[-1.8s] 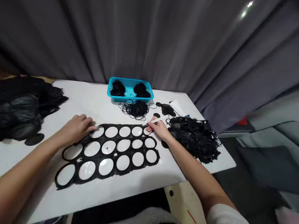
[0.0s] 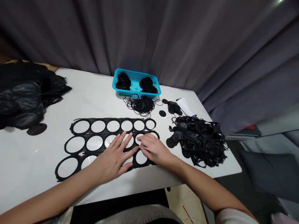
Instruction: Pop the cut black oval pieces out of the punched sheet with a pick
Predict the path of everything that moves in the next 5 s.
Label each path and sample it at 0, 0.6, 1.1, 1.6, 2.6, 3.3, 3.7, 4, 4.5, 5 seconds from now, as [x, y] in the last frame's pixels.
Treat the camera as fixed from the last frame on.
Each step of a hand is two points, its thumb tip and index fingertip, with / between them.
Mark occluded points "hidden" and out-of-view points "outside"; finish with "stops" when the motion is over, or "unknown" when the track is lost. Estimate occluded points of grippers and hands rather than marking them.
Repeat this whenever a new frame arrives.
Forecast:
white pick tool: [147, 150] [171, 130] [176, 127] [187, 134] [166, 168] [165, 148] [157, 158] [153, 175] [159, 136] [141, 159]
small bunch of thin black rings: hidden hidden [159, 133] [171, 134] [156, 155] [152, 149] [146, 155] [143, 157] [144, 142] [128, 160]
left hand: [132, 162]/[140, 146] [145, 158]/[153, 146] [149, 155]/[151, 156] [145, 170]/[153, 161] [145, 176]/[154, 164] [136, 183]/[144, 168] [135, 183]/[145, 169] [133, 182]/[144, 167] [128, 186]/[137, 170] [119, 189]/[127, 173]
right hand: [141, 146]/[140, 148] [158, 134]/[159, 136] [161, 129]/[165, 132] [175, 132]/[178, 135] [157, 165]/[156, 167] [150, 155]/[154, 156] [145, 163]/[149, 168] [144, 171]/[142, 173] [144, 141]/[150, 142] [128, 168]/[132, 172]

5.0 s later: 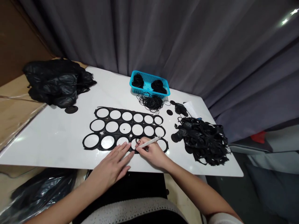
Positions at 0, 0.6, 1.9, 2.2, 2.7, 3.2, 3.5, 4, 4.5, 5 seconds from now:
white pick tool: [149, 142] [142, 161] [132, 143] [131, 153] [151, 112] [124, 129] [118, 142] [113, 166] [119, 120] [102, 139]
small bunch of thin black rings: [138, 141] [135, 143] [121, 143] [119, 145] [140, 120] [111, 137] [106, 143] [104, 145] [105, 131] [90, 141]
left hand: [128, 164]/[136, 153] [127, 163]/[135, 153] [114, 166]/[118, 154] [113, 165]/[119, 154] [113, 165]/[118, 155] [101, 167]/[104, 154] [100, 168]/[104, 155] [99, 167]/[105, 156] [90, 169]/[93, 156] [87, 168]/[90, 156]
right hand: [137, 148]/[141, 151] [139, 150]/[136, 152] [121, 149]/[125, 152] [126, 147]/[125, 150] [138, 115]/[142, 117] [108, 138]/[118, 138] [105, 151]/[110, 153] [105, 156]/[105, 158] [103, 127]/[113, 128] [89, 150]/[96, 151]

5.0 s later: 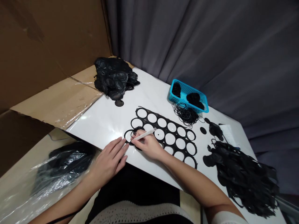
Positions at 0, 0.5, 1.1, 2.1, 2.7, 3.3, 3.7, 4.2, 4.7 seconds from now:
white pick tool: [144, 134] [139, 147] [204, 105] [150, 138] [139, 156] [157, 112] [153, 119] [149, 124] [149, 124]
black punched sheet: [160, 136] [160, 136] [160, 136] [160, 136] [160, 136] [158, 136] [160, 133] [162, 134] [166, 132]
small bunch of thin black rings: [134, 133] [131, 135] [182, 110] hidden hidden hidden hidden hidden hidden
thin black ring: hidden hidden hidden hidden hidden hidden [133, 126] [129, 130] [129, 133]
left hand: [125, 155]/[130, 146] [124, 154]/[129, 146] [123, 150]/[128, 142] [123, 153]/[129, 146] [123, 154]/[129, 146] [126, 144]/[128, 138] [131, 129]/[135, 126] [130, 133]/[123, 135] [120, 137]/[118, 142]
right hand: [132, 141]/[137, 143] [133, 139]/[134, 144] [185, 108]/[189, 110] [137, 142]/[140, 145] [131, 148]/[129, 151] [144, 116]/[149, 119] [140, 119]/[141, 122] [139, 123]/[139, 126] [139, 123]/[139, 127]

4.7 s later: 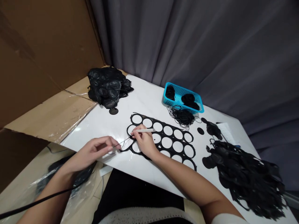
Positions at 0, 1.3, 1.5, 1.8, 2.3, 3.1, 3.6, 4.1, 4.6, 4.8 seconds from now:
white pick tool: [144, 131] [171, 142] [179, 145] [181, 136] [208, 117] [151, 151] [172, 128] [151, 151] [142, 170] [171, 125]
thin black ring: [123, 142] [134, 136] [147, 145] [160, 141] [193, 118] hidden hidden hidden hidden hidden
left hand: [114, 147]/[112, 153] [129, 132]/[124, 142] [139, 136]/[134, 144] [150, 136]/[150, 139] [127, 150]/[129, 146] [131, 164]/[138, 154] [129, 163]/[136, 154] stops
right hand: [134, 130]/[134, 134] [160, 152]/[162, 153] [169, 155]/[167, 155] [169, 141]/[172, 143] [192, 114]/[194, 118] [141, 151]/[143, 155] [161, 126]/[160, 128] [141, 151]/[142, 156] [141, 152]/[137, 152] [167, 122]/[164, 123]

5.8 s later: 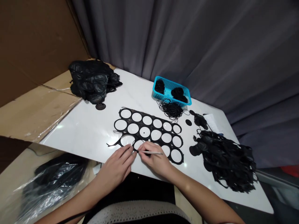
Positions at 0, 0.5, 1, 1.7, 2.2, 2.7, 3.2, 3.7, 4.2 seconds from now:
white pick tool: [151, 152] [148, 159] [181, 130] [186, 115] [195, 158] [177, 145] [174, 147] [166, 156] [183, 137]
few thin black rings: [137, 146] [151, 139] [164, 132] [179, 113] [180, 154] [163, 144] [161, 141] [157, 148] [180, 130]
left hand: [128, 162]/[137, 154] [129, 162]/[137, 154] [141, 152]/[138, 155] [147, 152]/[150, 153] [131, 146]/[136, 132] [147, 157]/[151, 154] [143, 158]/[153, 154] [142, 164]/[150, 158] [140, 163]/[150, 158]
right hand: [141, 152]/[141, 156] [146, 145]/[142, 145] [168, 130]/[171, 134] [184, 113]/[185, 116] [185, 159]/[188, 165] [164, 145]/[165, 147] [160, 148]/[163, 151] [155, 155]/[155, 159] [179, 134]/[175, 135]

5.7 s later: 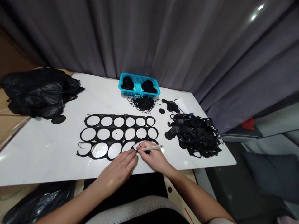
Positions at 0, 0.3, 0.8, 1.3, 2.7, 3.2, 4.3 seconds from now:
white pick tool: [150, 148] [147, 157] [181, 125] [169, 139] [177, 127] [181, 122] [167, 128]
few thin black rings: [139, 144] [140, 144] [167, 123] [158, 138] [161, 130] [166, 120] [162, 123]
left hand: [132, 165]/[140, 158] [132, 164]/[138, 160] [132, 161]/[138, 160] [143, 161]/[149, 153] [146, 150]/[148, 152] [162, 162]/[163, 163] [148, 152]/[153, 142]
right hand: [140, 150]/[140, 153] [138, 155]/[135, 156] [168, 122]/[170, 126] [156, 142]/[160, 144] [165, 127]/[168, 130] [175, 121]/[175, 123] [166, 126]/[163, 127]

